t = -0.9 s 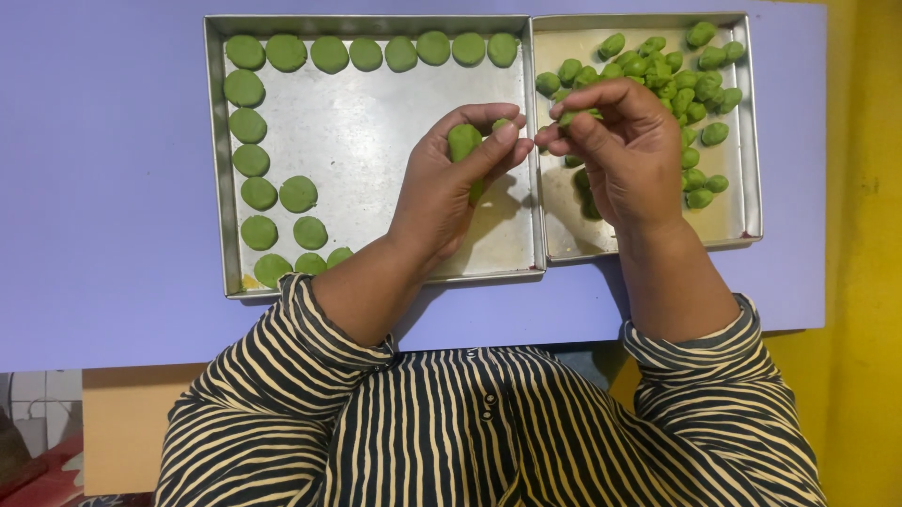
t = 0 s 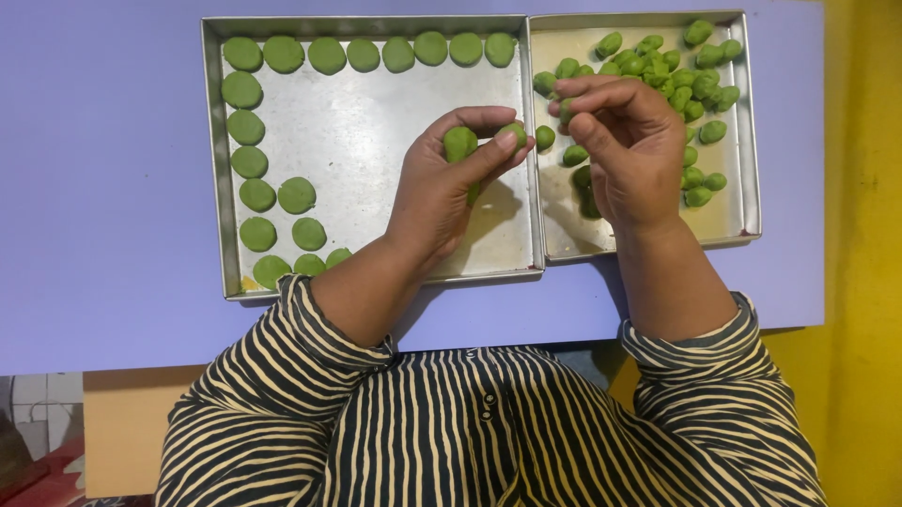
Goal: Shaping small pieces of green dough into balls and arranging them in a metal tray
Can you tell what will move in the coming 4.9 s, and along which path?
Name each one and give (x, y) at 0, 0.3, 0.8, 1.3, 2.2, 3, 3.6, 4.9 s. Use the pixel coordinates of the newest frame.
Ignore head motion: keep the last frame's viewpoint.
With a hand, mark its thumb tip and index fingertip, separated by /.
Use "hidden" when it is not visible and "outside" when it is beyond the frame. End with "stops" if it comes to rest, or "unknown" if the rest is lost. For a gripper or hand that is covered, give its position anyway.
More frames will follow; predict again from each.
green dough log: (465, 145) (465, 144) (478, 152) (489, 157) (505, 146) (500, 135) (505, 143) (510, 134)
small green dough piece: hidden hidden hidden hidden hidden (561, 120) (539, 133) hidden
left hand: (512, 141)/(510, 119) (505, 134)/(508, 113) (513, 128)/(523, 112) (479, 121)/(479, 113) (529, 151)/(522, 125) (510, 142)/(510, 116) (523, 149)/(519, 124) (518, 144)/(516, 113)
right hand: (575, 119)/(577, 108) (643, 86)/(667, 49) (518, 155)/(524, 121) (483, 186)/(487, 145) (521, 161)/(528, 139) (549, 132)/(556, 105) (537, 135)/(537, 121) (523, 164)/(541, 103)

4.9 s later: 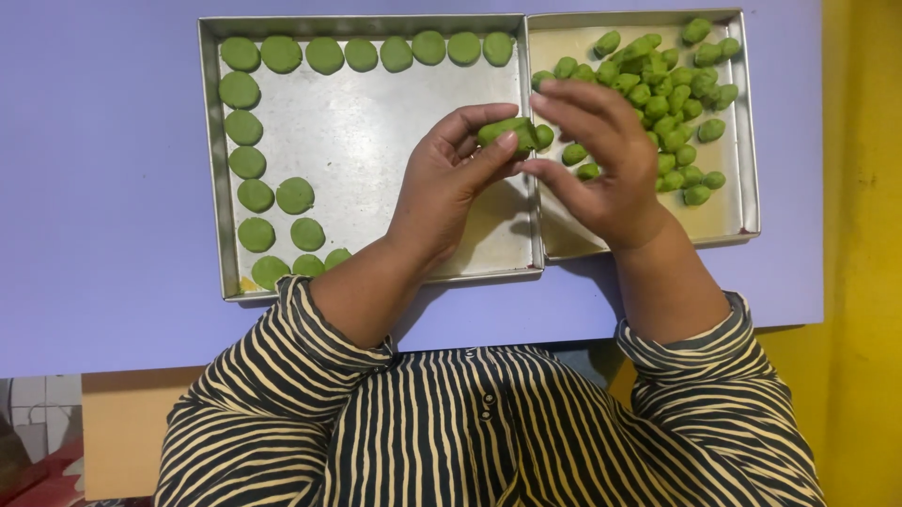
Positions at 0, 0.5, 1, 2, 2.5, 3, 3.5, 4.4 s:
small green dough piece: hidden hidden hidden hidden hidden (548, 130) (552, 128) (582, 94)
left hand: (515, 143)/(513, 112) (527, 148)/(526, 126) (511, 140)/(517, 117) (505, 134)/(517, 100) (529, 144)/(527, 121) (514, 139)/(522, 110) (500, 130)/(500, 127) (487, 126)/(512, 111)
right hand: (520, 164)/(538, 102) (522, 161)/(529, 140) (563, 120)/(546, 99) (626, 75)/(641, 44) (517, 160)/(521, 134) (553, 134)/(546, 99) (560, 127)/(556, 109) (589, 94)/(585, 76)

